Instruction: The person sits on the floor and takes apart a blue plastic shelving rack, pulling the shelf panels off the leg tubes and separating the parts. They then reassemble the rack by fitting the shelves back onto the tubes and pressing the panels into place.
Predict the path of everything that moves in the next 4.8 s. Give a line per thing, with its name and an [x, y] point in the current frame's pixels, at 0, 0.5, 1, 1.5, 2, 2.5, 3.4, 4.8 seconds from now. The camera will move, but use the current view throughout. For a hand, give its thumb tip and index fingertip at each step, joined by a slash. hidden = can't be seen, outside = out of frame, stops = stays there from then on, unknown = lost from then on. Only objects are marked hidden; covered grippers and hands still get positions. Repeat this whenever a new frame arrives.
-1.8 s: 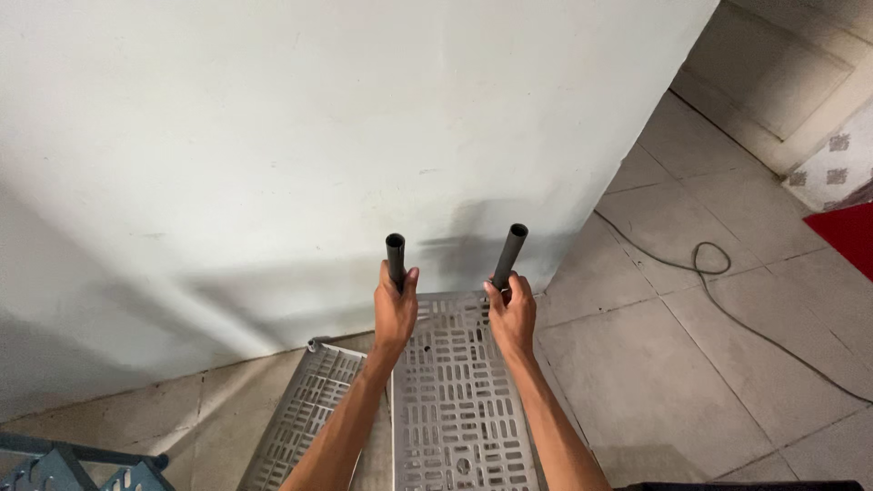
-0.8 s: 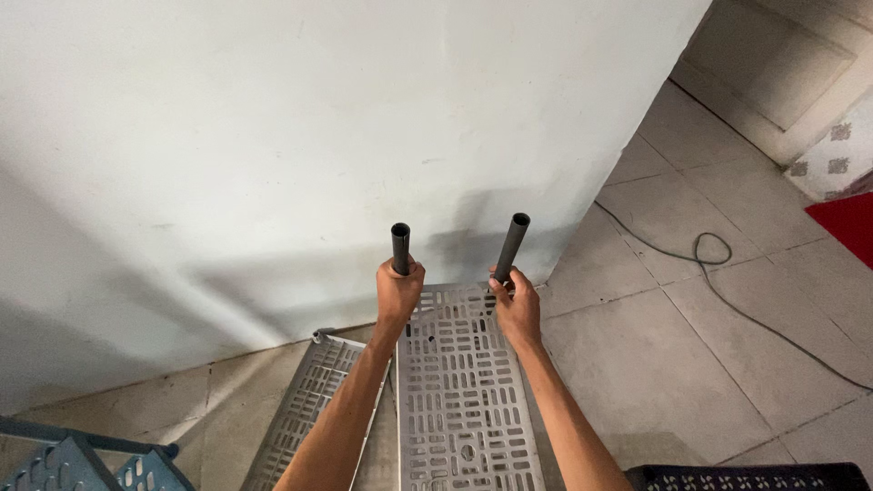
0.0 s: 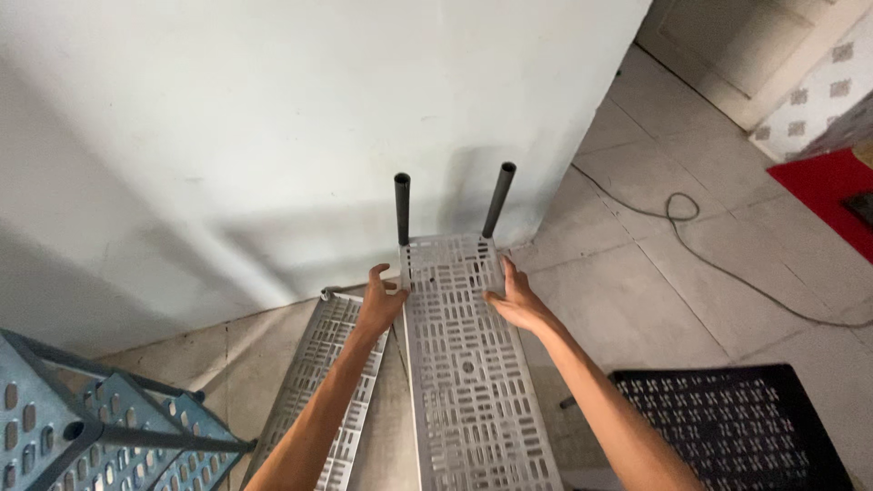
grey perforated shelf panel: [322, 385] [322, 385] [322, 385] [322, 385] [322, 385] [322, 385] [322, 385] [365, 424]
grey rack with black tube legs: [468, 368] [477, 371] [491, 399] stops
left hand: [407, 291]/[384, 267] [424, 305]/[407, 272] [408, 335]/[401, 309] [430, 353]/[424, 320] [432, 436]/[427, 392] outside/[413, 472] outside outside
right hand: [483, 293]/[503, 252] [501, 313]/[516, 274] [494, 344]/[504, 304] [493, 372]/[492, 325] [508, 455]/[506, 390] outside outside outside

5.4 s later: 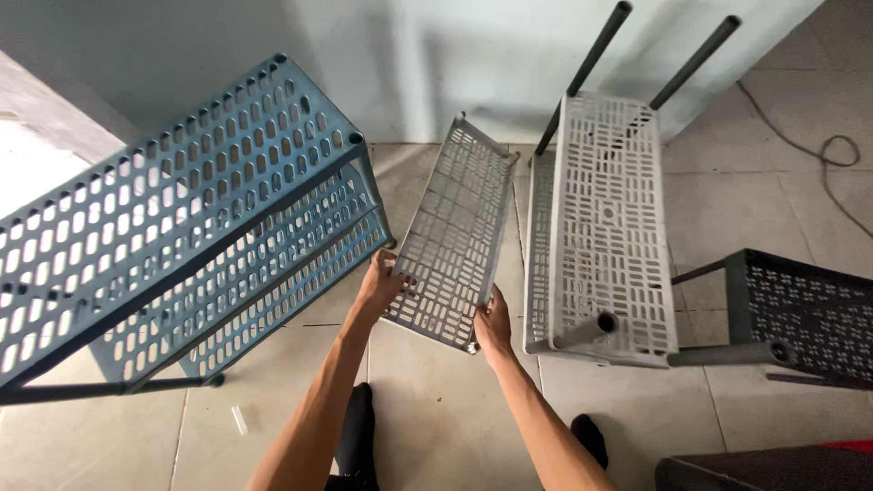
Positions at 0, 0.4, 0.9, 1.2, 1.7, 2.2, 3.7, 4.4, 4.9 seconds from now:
grey perforated shelf panel: [454, 229] [449, 211] [503, 192] [478, 208] [487, 195] [576, 173] [669, 153] [668, 153] [678, 153]
left hand: [403, 276]/[394, 258] [405, 273]/[394, 249] [445, 332]/[448, 299] [510, 353]/[479, 314] [431, 243]/[407, 230] [540, 239]/[535, 220] [670, 195]/[649, 168] [676, 192]/[660, 165] [702, 187]/[678, 162]
right hand: [474, 299]/[482, 281] [483, 261]/[488, 240] [484, 220]/[492, 223] [506, 237]/[517, 222] [578, 256]/[567, 234] [732, 275]/[715, 241] [863, 226]/[844, 194] [848, 221]/[832, 192] [855, 224]/[834, 197]

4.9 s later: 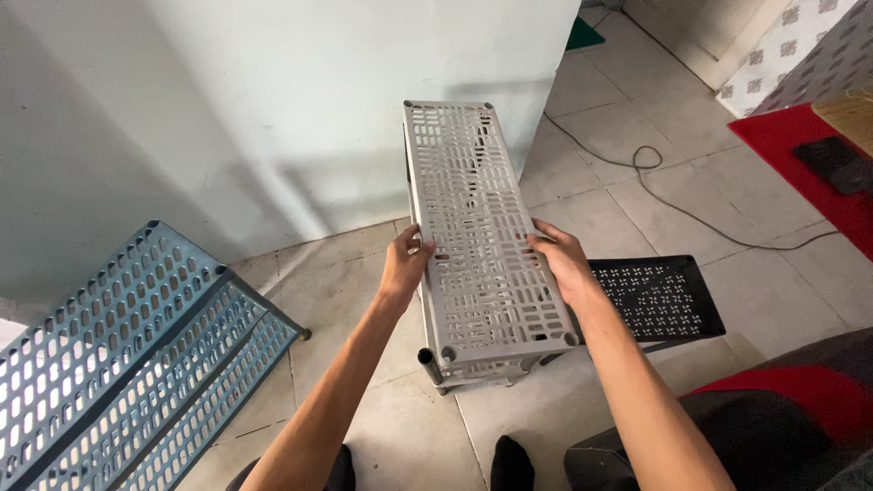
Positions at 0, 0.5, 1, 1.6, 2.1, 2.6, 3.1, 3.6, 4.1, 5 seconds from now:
left hand: [433, 239]/[427, 225] [441, 248]/[429, 231] [429, 251]/[434, 241] [429, 252]/[429, 240] [437, 288]/[426, 274] [455, 309]/[436, 291] [448, 309]/[435, 289] [434, 295]/[434, 285] [445, 331]/[440, 301] [454, 338]/[456, 340]
right hand: [530, 238]/[524, 223] [539, 236]/[532, 223] [528, 239]/[521, 229] [528, 254]/[522, 242] [526, 277]/[527, 274] [545, 279]/[538, 283] [551, 273]/[540, 277] [550, 284]/[541, 271] [557, 276]/[541, 277] [560, 273]/[540, 275]

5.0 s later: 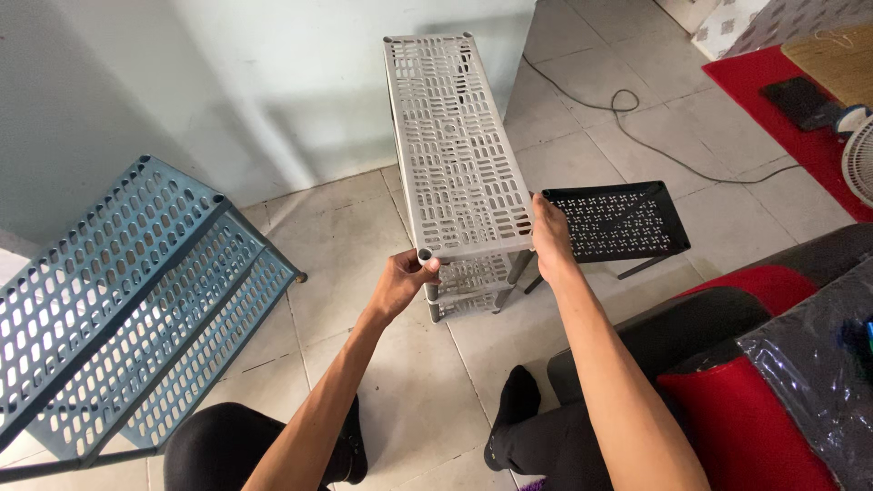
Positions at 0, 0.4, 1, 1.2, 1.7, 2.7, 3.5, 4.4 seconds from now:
left hand: [438, 259]/[440, 264] [440, 258]/[442, 266] [442, 256]/[428, 237] [437, 246]/[444, 247] [424, 247]/[401, 222] [424, 227]/[418, 232] [429, 222]/[425, 238] [439, 227]/[433, 236]
right hand: [537, 195]/[519, 200] [538, 197]/[521, 208] [538, 194]/[528, 216] [539, 195]/[527, 215] [513, 207]/[527, 195] [503, 211]/[516, 190] [501, 208]/[505, 210] [510, 209]/[509, 212]

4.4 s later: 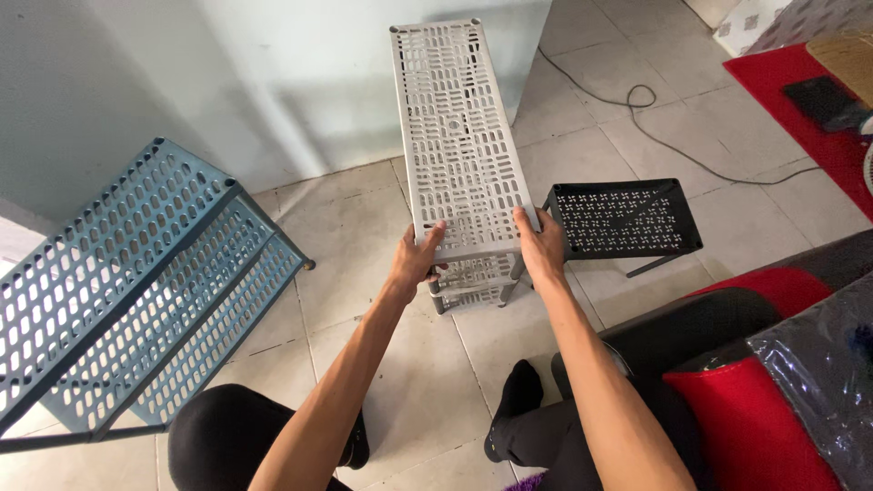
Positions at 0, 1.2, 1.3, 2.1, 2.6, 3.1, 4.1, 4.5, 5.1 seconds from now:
grey perforated shelf panel: [454, 125] [455, 107] [452, 108] [423, 101] [396, 104] [384, 94] [371, 77] [369, 71] [356, 56]
grey rack with black tube legs: [458, 195] [448, 180] [445, 182] [417, 173] [400, 176] [391, 166] [385, 155] [381, 148] [363, 132]
left hand: [443, 225]/[437, 233] [401, 196]/[353, 188] [398, 206]/[346, 209] [348, 192]/[327, 178] [309, 182]/[272, 161] [361, 198]/[303, 191] [296, 154]/[272, 127] [283, 145]/[286, 150] [246, 109]/[248, 111]
right hand: [516, 209]/[514, 212] [485, 205]/[493, 199] [482, 203]/[483, 198] [422, 205]/[428, 173] [407, 212]/[389, 169] [410, 170]/[387, 139] [370, 142]/[363, 114] [366, 134]/[368, 108] [352, 123]/[341, 93]

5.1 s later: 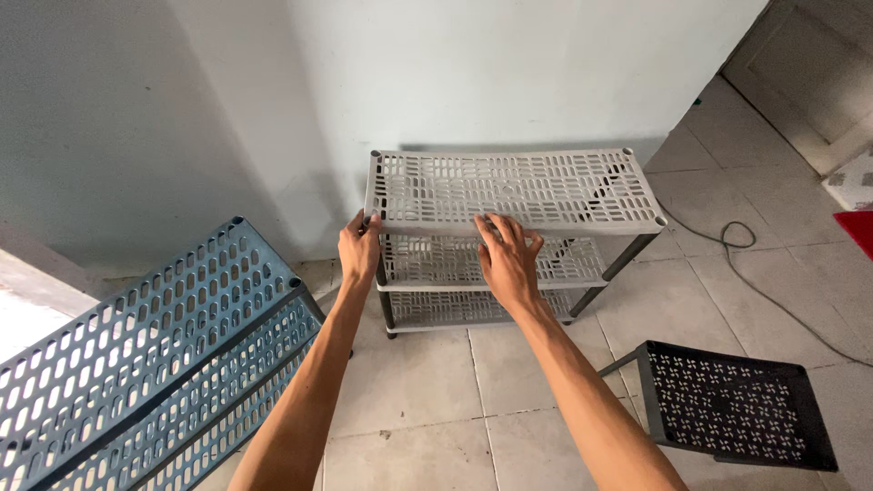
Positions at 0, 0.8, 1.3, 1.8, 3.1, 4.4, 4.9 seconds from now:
left hand: [374, 217]/[372, 215] [534, 252]/[549, 206] [532, 239]/[569, 201] [530, 235]/[568, 204] [379, 264]/[382, 218] [331, 391]/[324, 333] [182, 470]/[167, 424]
right hand: [482, 249]/[478, 218] [588, 258]/[604, 222] [616, 245]/[633, 206] [621, 242]/[631, 205] [455, 262]/[442, 219] [430, 373]/[432, 315] [285, 446]/[270, 384]

